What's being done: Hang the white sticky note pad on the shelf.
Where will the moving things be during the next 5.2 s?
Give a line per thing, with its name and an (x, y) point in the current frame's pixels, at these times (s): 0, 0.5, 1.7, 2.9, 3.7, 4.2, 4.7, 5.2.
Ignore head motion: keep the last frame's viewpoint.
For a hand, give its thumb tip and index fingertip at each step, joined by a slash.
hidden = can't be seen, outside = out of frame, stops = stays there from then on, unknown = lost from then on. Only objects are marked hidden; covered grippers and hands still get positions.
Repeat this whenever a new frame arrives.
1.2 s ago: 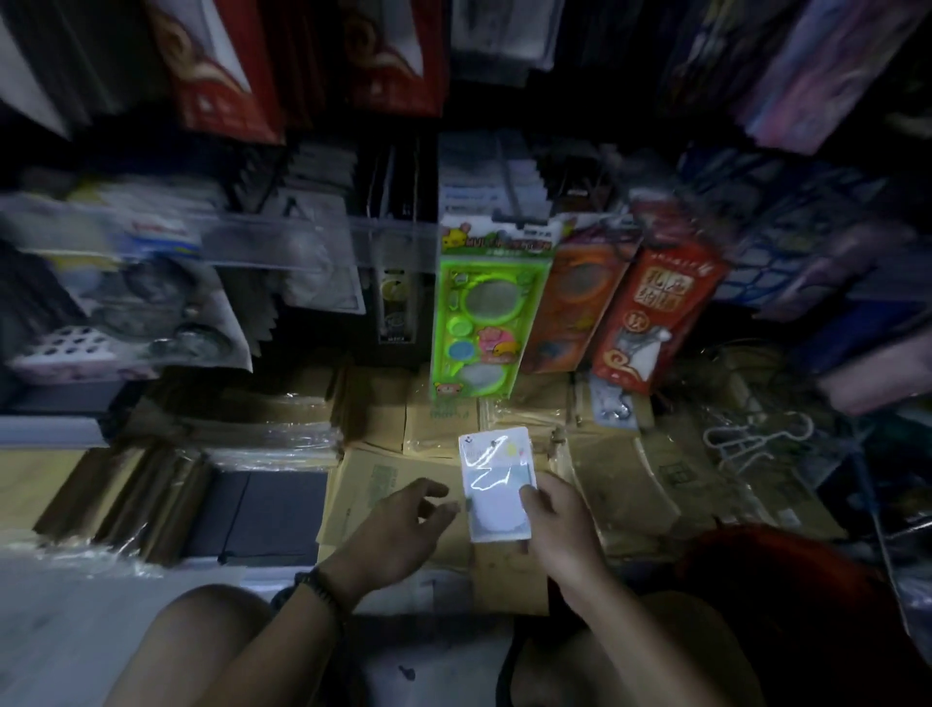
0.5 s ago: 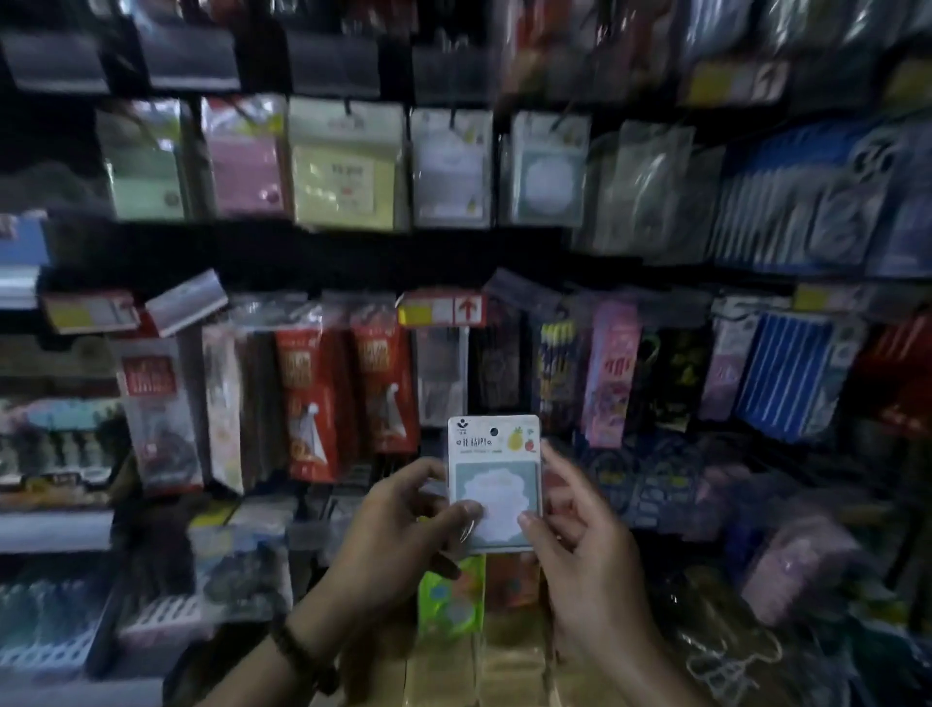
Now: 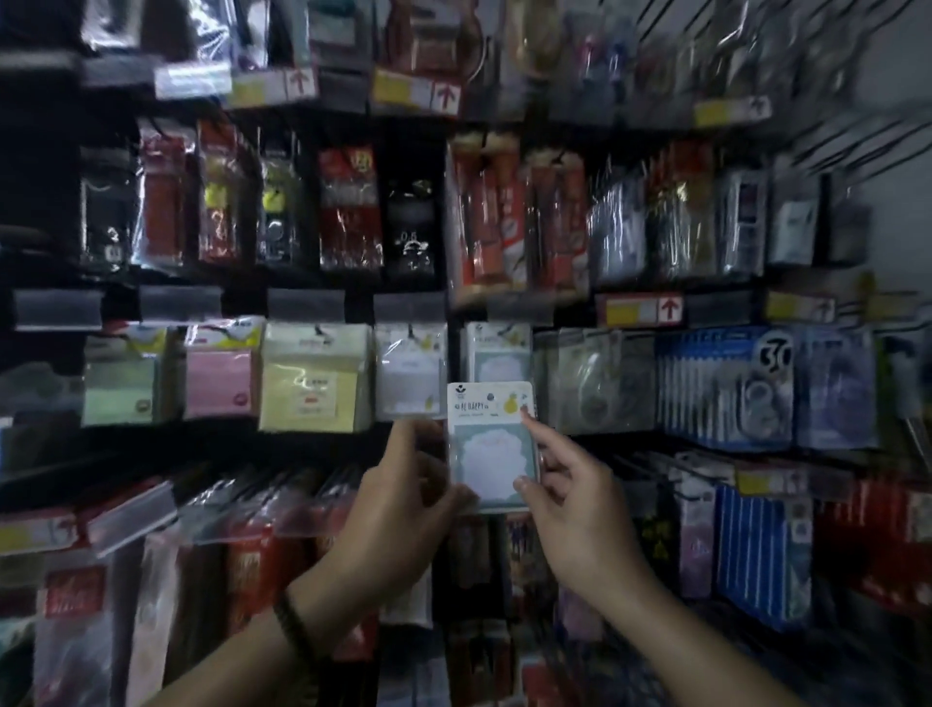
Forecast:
white sticky note pad with teal border: (492, 446) (510, 360) (505, 367) (492, 368) stops
yellow sticky note pack: (312, 378) (312, 378) (312, 378) (312, 378) (312, 378) (313, 378) (323, 374) (334, 372)
left hand: (469, 486)/(449, 437) (482, 399)/(494, 336) (505, 400)/(506, 343) (432, 438)/(435, 370) (376, 460)/(381, 384) (347, 470)/(350, 388) (348, 447)/(360, 375) (357, 444)/(372, 374)
right hand: (515, 480)/(523, 409) (529, 385)/(538, 329) (503, 396)/(515, 330) (463, 394)/(475, 338) (403, 424)/(391, 360) (393, 424)/(391, 387) (402, 429)/(382, 368) (393, 435)/(384, 366)

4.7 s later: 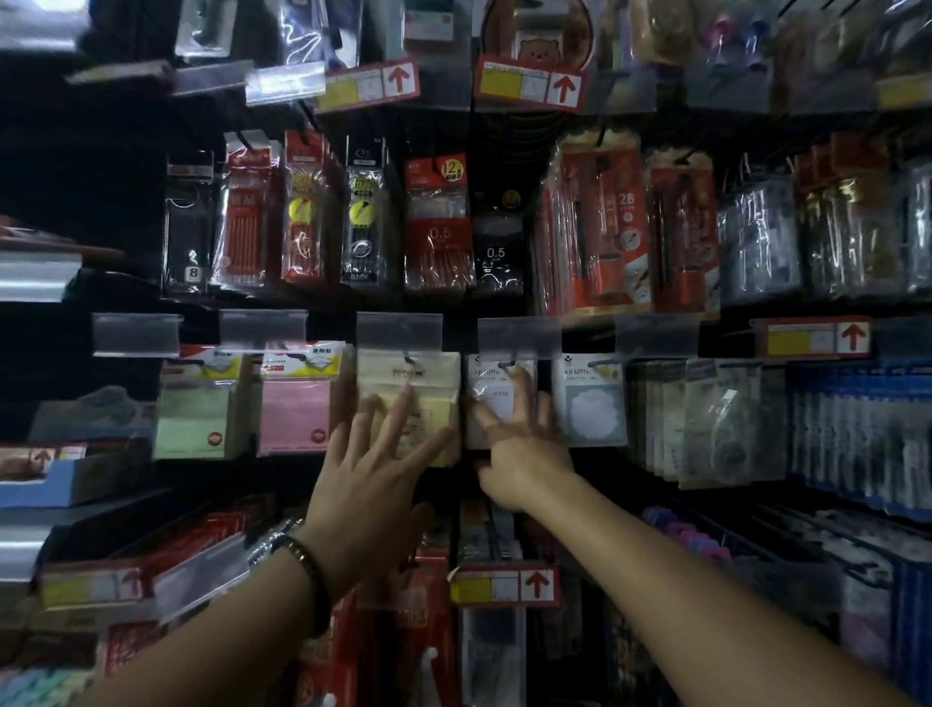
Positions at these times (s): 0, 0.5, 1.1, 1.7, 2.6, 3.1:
pink sticky note pack: (299, 398) (299, 398) (299, 398) (280, 395) (315, 391) (328, 385)
green sticky note pack: (198, 404) (198, 404) (198, 404) (201, 402) (235, 395) (250, 393)
left hand: (437, 495)/(454, 411) (443, 489)/(460, 408) (308, 489)/(313, 433) (225, 484)/(213, 391) (248, 472)/(254, 388) (267, 470)/(271, 385)
right hand: (492, 473)/(469, 400) (484, 480)/(473, 398) (351, 476)/(353, 412) (264, 483)/(258, 386) (292, 471)/(287, 384) (292, 478)/(316, 386)

